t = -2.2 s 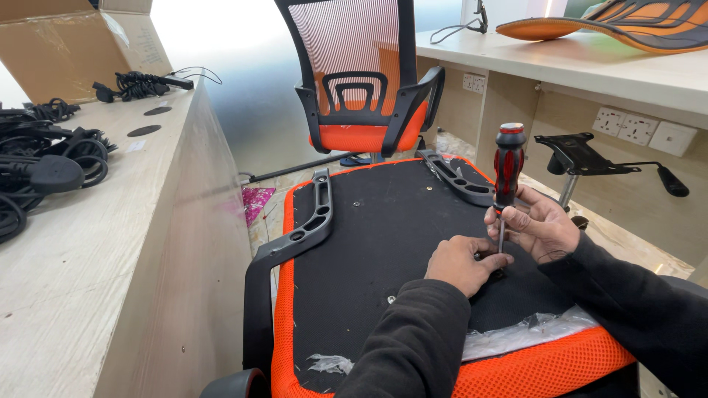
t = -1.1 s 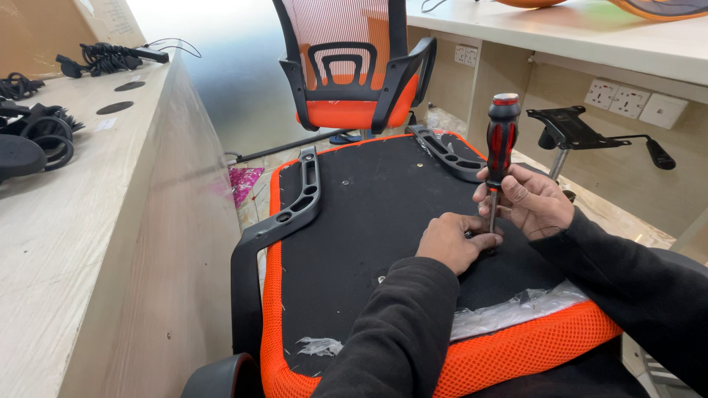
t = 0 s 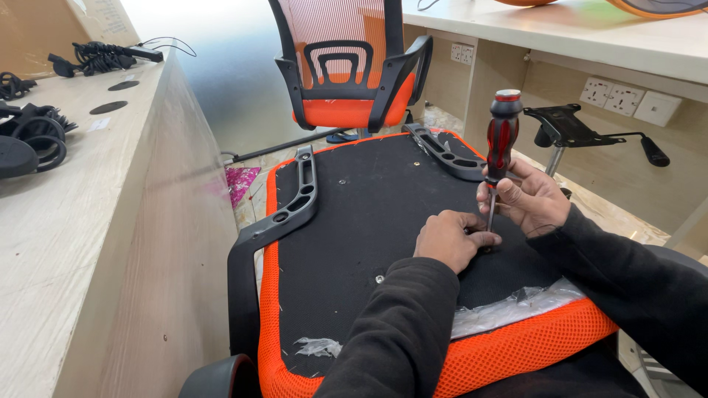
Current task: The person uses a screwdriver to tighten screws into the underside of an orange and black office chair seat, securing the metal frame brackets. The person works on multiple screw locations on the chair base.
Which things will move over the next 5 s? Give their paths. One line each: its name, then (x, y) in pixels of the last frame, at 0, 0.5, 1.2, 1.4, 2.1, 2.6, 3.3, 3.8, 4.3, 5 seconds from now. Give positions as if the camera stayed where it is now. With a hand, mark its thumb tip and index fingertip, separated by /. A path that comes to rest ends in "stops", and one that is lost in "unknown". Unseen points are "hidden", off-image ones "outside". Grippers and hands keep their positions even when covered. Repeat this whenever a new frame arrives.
right hand: (503, 182)/(486, 165) (507, 179)/(485, 171) (505, 194)/(487, 183) (493, 211)/(488, 199) (497, 207)/(494, 193) (495, 207)/(492, 199) (501, 203)/(492, 196) (501, 203)/(493, 195) (500, 203)/(492, 193) (498, 210)/(493, 199)

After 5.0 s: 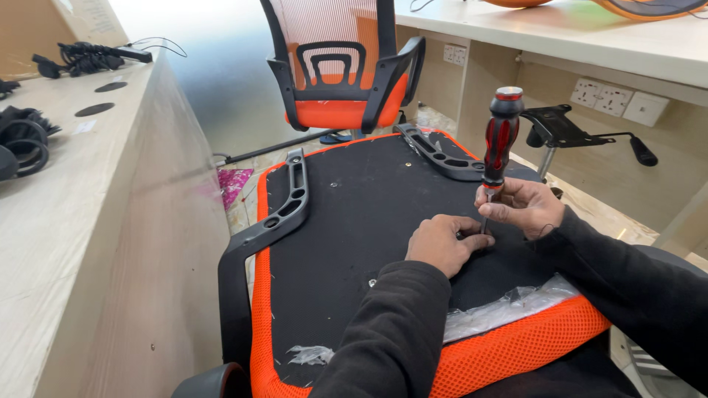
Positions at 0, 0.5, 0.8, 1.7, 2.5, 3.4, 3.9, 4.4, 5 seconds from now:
right hand: (493, 212)/(489, 201) (495, 207)/(488, 198) (494, 206)/(491, 194) (494, 207)/(484, 202) (489, 207)/(483, 204) (497, 198)/(483, 200) stops

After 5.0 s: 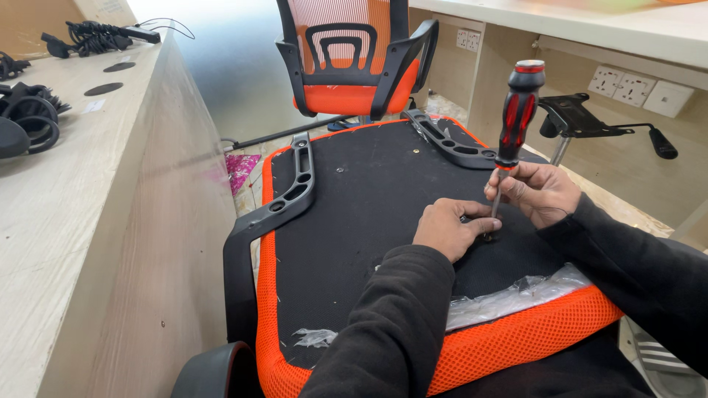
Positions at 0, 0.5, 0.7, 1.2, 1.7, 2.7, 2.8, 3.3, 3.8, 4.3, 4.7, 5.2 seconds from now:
right hand: (508, 182)/(496, 181) (501, 191)/(494, 184) (503, 187)/(492, 185) (507, 186)/(494, 184) (505, 186)/(494, 184) (501, 192)/(497, 184) (504, 190)/(498, 185) (502, 193)/(497, 186) (502, 192)/(494, 180) (502, 187)/(490, 184) (510, 169)/(495, 153) (503, 178)/(489, 169)

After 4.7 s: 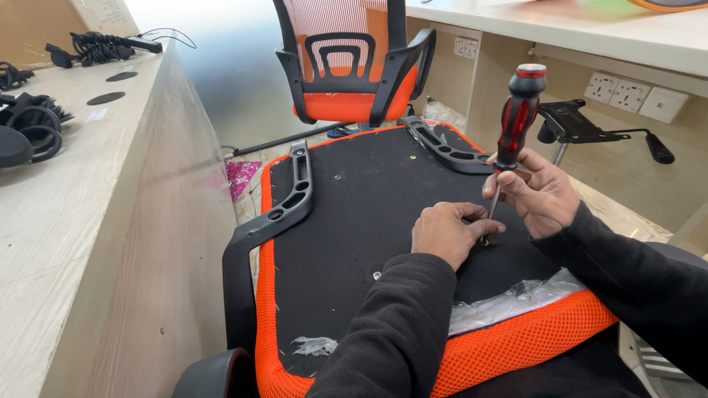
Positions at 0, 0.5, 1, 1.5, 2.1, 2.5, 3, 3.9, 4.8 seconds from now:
red and black screwdriver: (511, 140) (506, 139) (513, 141) (513, 136) (526, 131) (407, 234) (396, 255) stops
small dark metal screw: (486, 239) (487, 239) (488, 240) (493, 230) (491, 216) (489, 204) (457, 198) (474, 195) (518, 183)
left hand: (502, 229)/(487, 222) (501, 227)/(491, 221) (509, 236)/(489, 229) (501, 242)/(493, 227) (483, 214)/(481, 208) (491, 210)/(488, 196) (458, 200)/(456, 190) (458, 210)/(458, 185) (471, 244)/(471, 216)
right hand: (507, 176)/(492, 160) (500, 185)/(487, 175) (501, 190)/(493, 188) (508, 180)/(498, 186) (512, 171)/(503, 175) (483, 223)/(483, 226) (470, 218)/(460, 204) (494, 182)/(479, 183) (508, 192)/(496, 189)

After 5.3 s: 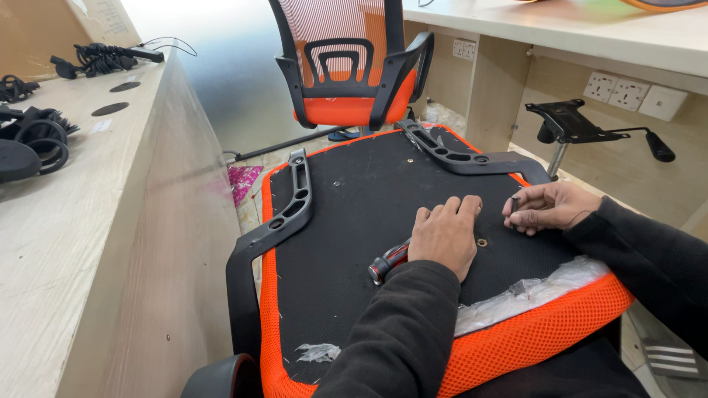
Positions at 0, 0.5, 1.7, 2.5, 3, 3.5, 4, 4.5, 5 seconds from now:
small dark metal screw: (513, 207) (511, 223) (491, 226) (484, 229) hidden hidden hidden (486, 231) (491, 229)
left hand: (470, 228)/(475, 209) (466, 215)/(470, 204) (476, 213)/(476, 206) (478, 214)/(476, 211) (494, 222)/(476, 216) (493, 225)/(482, 221) (492, 217)/(479, 218) (475, 206)/(476, 205) (482, 211)/(480, 210)
right hand: (517, 217)/(507, 214) (517, 228)/(508, 223) (484, 246)/(484, 241) (479, 247)/(480, 232) (475, 243)/(471, 228) (482, 241)/(474, 235) (479, 249)/(474, 229) (478, 250)/(469, 233) (476, 251)/(484, 238)

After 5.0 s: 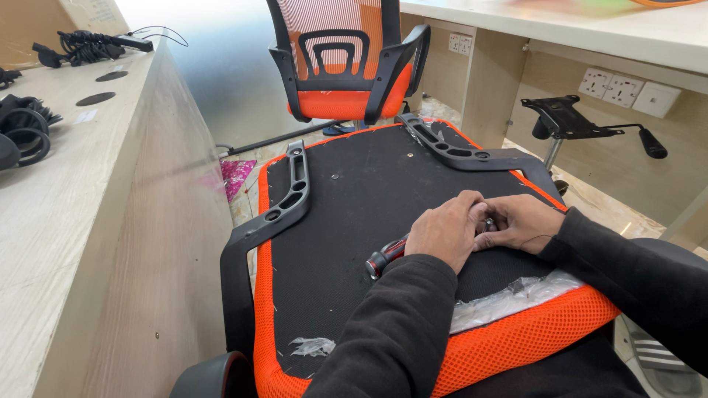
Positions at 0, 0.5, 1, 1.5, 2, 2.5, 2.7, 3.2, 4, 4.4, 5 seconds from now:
left hand: (481, 205)/(478, 204) (481, 203)/(479, 204) (482, 205)/(477, 205) (480, 202)/(476, 202) (480, 203)/(475, 204) (484, 207)/(475, 206) (489, 212)/(475, 214) (493, 220)/(479, 215) (489, 208)/(477, 211) (486, 202)/(473, 205) (484, 201)/(473, 205)

